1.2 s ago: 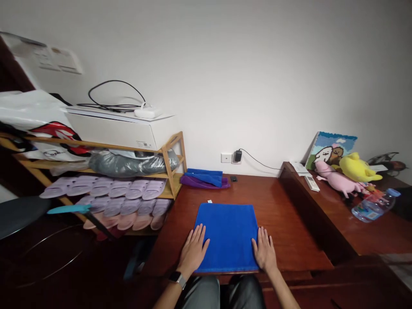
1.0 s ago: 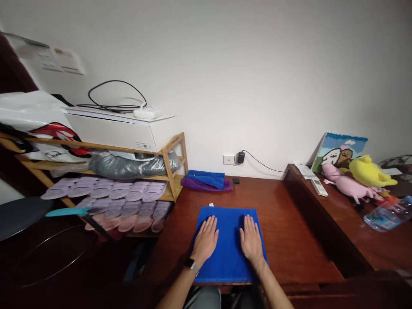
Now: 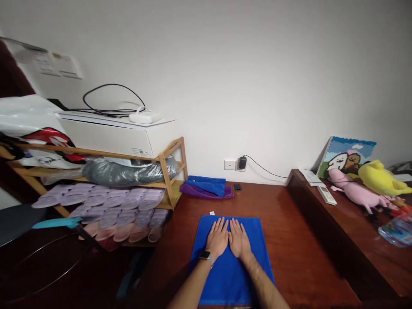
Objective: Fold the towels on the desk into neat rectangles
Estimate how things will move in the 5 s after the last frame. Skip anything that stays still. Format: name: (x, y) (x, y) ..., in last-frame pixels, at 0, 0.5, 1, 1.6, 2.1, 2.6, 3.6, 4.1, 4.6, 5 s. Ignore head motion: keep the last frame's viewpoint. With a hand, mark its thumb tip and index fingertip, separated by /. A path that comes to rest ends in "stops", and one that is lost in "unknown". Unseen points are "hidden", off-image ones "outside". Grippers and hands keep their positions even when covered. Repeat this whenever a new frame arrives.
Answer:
small square blue towel: (230, 253) (230, 253) (230, 253) (230, 253) (230, 253) (230, 253) (256, 250) (257, 252) (255, 265) (263, 286)
left hand: (227, 231)/(229, 220) (211, 226)/(210, 215) (212, 228)/(211, 218) (221, 231)/(222, 220) (230, 251)/(233, 237) (221, 264)/(223, 246) (178, 252)/(180, 238) (194, 264)/(200, 254) unknown
right hand: (229, 232)/(229, 221) (254, 227)/(258, 218) (253, 229)/(255, 219) (247, 230)/(249, 220) (234, 249)/(234, 235) (245, 258)/(247, 241) (245, 261)/(248, 245) (253, 265)/(253, 251) outside/(286, 298) (321, 266)/(315, 251)

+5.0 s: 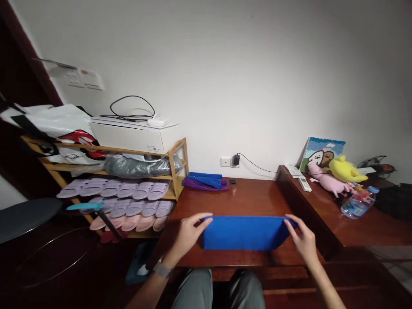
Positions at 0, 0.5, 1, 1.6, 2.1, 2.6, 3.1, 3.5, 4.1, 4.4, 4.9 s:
small square blue towel: (245, 232) (231, 228) (230, 226) (230, 226) (230, 226) (230, 226) (230, 226) (230, 226) (230, 226) (230, 226) (235, 223)
left hand: (210, 219)/(211, 216) (211, 197)/(212, 196) (225, 212)/(226, 205) (220, 209)/(219, 203) (216, 209)/(215, 202) (211, 228)/(210, 218) (211, 237)/(210, 226) (207, 239)/(206, 228) (221, 211)/(220, 203) (213, 209)/(211, 202) (186, 214)/(185, 207)
right hand: (286, 224)/(285, 217) (255, 201)/(254, 201) (238, 213)/(240, 205) (244, 210)/(247, 204) (247, 210)/(250, 204) (247, 224)/(250, 217) (246, 238)/(248, 228) (248, 239)/(251, 229) (239, 209)/(243, 202) (244, 208)/(248, 202) (231, 227)/(235, 218)

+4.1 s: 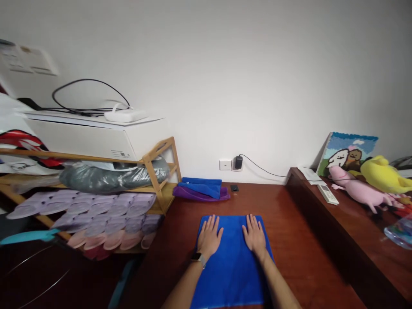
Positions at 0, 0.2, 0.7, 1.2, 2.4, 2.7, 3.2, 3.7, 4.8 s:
small square blue towel: (232, 255) (232, 255) (239, 250) (265, 208) (265, 201) stops
long blue towel: (202, 186) (202, 186) (202, 186) (202, 186) (201, 188) (199, 188) (213, 151) outside (218, 293)
left hand: (221, 228)/(219, 217) (210, 226)/(208, 215) (176, 234)/(175, 223) (177, 234)/(176, 223) (176, 236)/(176, 226) (176, 237)/(176, 226) (176, 233)/(179, 231) (187, 250)/(188, 244) (93, 210)/(109, 208)
right hand: (244, 226)/(248, 215) (250, 224)/(255, 214) (233, 253)/(239, 238) (259, 211)/(263, 203) (213, 198)/(215, 194) (213, 191)/(214, 190) (209, 127)/(205, 127) (193, 272)/(180, 260) (363, 246)/(349, 238)

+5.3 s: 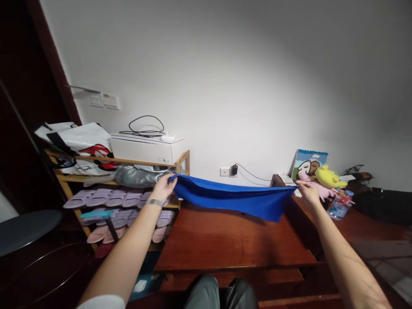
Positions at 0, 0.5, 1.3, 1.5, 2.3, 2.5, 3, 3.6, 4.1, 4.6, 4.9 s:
long blue towel: (233, 199) (229, 225) (228, 239) stops
left hand: (174, 171)/(173, 171) (179, 235)/(177, 235) (170, 256)/(170, 257) (166, 262)/(170, 257) (225, 222)/(227, 216) (206, 219)/(206, 213) (203, 217)/(204, 212) (193, 219)/(192, 212) (226, 230)/(229, 222) (182, 237)/(184, 227) (215, 244)/(218, 234)

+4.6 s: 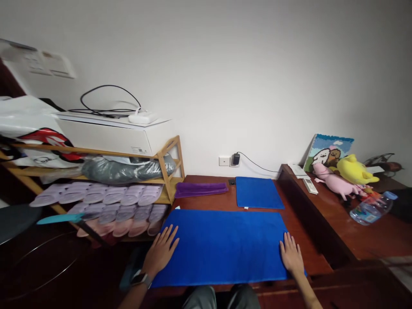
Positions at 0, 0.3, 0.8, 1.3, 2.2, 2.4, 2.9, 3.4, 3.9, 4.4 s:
left hand: (173, 241)/(176, 228) (211, 252)/(215, 238) (168, 262)/(169, 246) (182, 248)/(182, 235) (195, 217)/(194, 209) (223, 221)/(225, 212) (184, 220)/(183, 211) (212, 222)/(214, 212) (185, 221)/(183, 212) (204, 220)/(205, 212)
right hand: (284, 244)/(288, 235) (240, 250)/(241, 236) (282, 257)/(285, 245) (273, 246)/(276, 236) (263, 220)/(268, 213) (234, 222)/(235, 213) (275, 222)/(280, 215) (243, 223)/(244, 214) (273, 222)/(277, 215) (255, 221)/(256, 212)

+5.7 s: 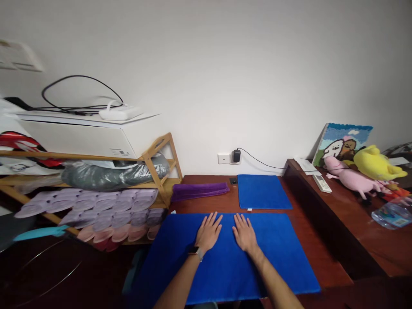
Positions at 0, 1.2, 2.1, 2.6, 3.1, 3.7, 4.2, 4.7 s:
left hand: (218, 225)/(220, 215) (190, 222)/(190, 212) (181, 227)/(180, 216) (216, 258)/(219, 242) (172, 263)/(176, 244) (194, 243)/(197, 231) (170, 230)/(170, 220) (173, 226)/(171, 216)
right hand: (235, 226)/(235, 215) (270, 221)/(273, 213) (279, 224)/(283, 215) (235, 258)/(236, 241) (284, 259)/(284, 243) (251, 240)/(251, 227) (274, 226)/(276, 218) (281, 224)/(283, 216)

